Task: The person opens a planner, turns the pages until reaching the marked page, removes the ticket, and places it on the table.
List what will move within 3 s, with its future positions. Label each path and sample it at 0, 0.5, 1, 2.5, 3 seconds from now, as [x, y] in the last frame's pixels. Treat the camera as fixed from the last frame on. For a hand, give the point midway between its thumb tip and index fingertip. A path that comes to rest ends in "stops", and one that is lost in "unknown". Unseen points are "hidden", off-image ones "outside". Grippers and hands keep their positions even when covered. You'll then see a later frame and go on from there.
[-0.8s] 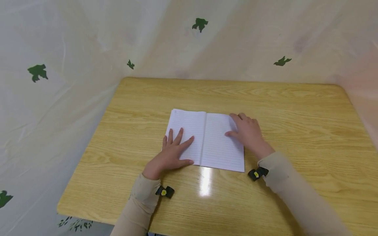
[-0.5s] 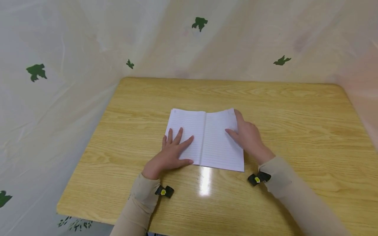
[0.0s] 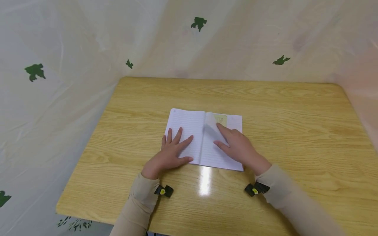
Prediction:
white lined planner page: [214, 140] [200, 139] [192, 138] [185, 135] [185, 135]
pale yellow paper ticket: [221, 121] [221, 121] [221, 121] [221, 121] [215, 132]
right hand: [217, 133] [205, 144] [200, 147] [225, 122] [224, 122]

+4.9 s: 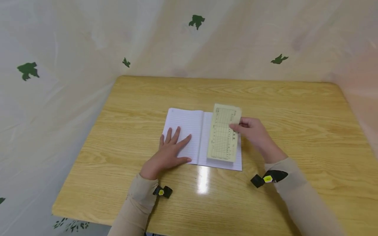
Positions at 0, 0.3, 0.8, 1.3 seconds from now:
pale yellow paper ticket: hidden [232, 135] [263, 139] [263, 141]

